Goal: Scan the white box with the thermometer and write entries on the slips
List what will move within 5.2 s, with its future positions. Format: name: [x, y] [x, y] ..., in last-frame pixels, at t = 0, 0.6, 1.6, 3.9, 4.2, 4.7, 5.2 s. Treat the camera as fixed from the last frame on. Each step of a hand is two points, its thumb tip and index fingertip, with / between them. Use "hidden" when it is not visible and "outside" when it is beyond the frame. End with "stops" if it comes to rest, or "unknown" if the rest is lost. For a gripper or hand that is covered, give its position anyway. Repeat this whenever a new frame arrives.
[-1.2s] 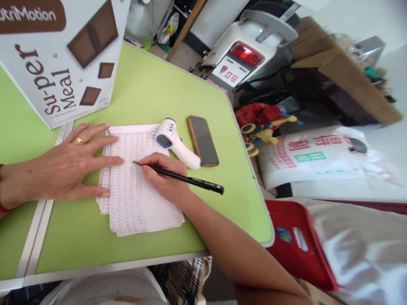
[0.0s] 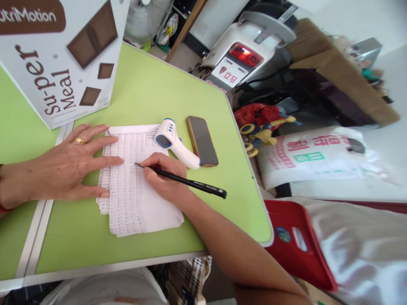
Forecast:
black pen: [181, 180] [180, 178] [173, 179] [182, 156] [182, 150] [171, 170] [158, 178]
white and blue infrared thermometer: [176, 145] [176, 145] [176, 145] [177, 138] [180, 133] [191, 134] [191, 134]
left hand: [108, 191]/[122, 164] [107, 189]/[122, 163] [103, 187]/[121, 158] [89, 158]/[73, 98] [111, 196]/[133, 165] [109, 197]/[129, 166] [108, 196]/[129, 166]
right hand: [146, 169]/[140, 169] [147, 165]/[141, 165] [147, 162]/[139, 164] [169, 140]/[176, 130] [174, 135]/[179, 131] [157, 151]/[155, 147] [150, 158]/[142, 157]

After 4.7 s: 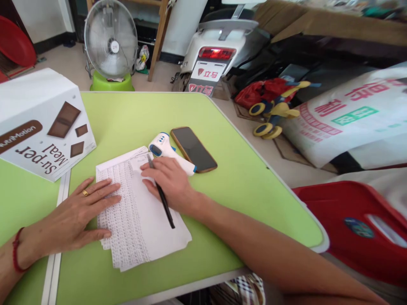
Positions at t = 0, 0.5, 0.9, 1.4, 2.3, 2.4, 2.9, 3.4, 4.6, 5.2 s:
black pen: [161, 193] [154, 203] [150, 241] [151, 225] [152, 192] [152, 192] [155, 187] [155, 185] [156, 187] [151, 205]
right hand: [145, 178]/[142, 176] [141, 186]/[135, 185] [129, 236]/[122, 230] [130, 214]/[126, 209] [135, 186]/[132, 176] [136, 185]/[133, 175] [139, 179]/[137, 169] [140, 177]/[141, 164] [141, 179]/[139, 171] [134, 200]/[129, 188]

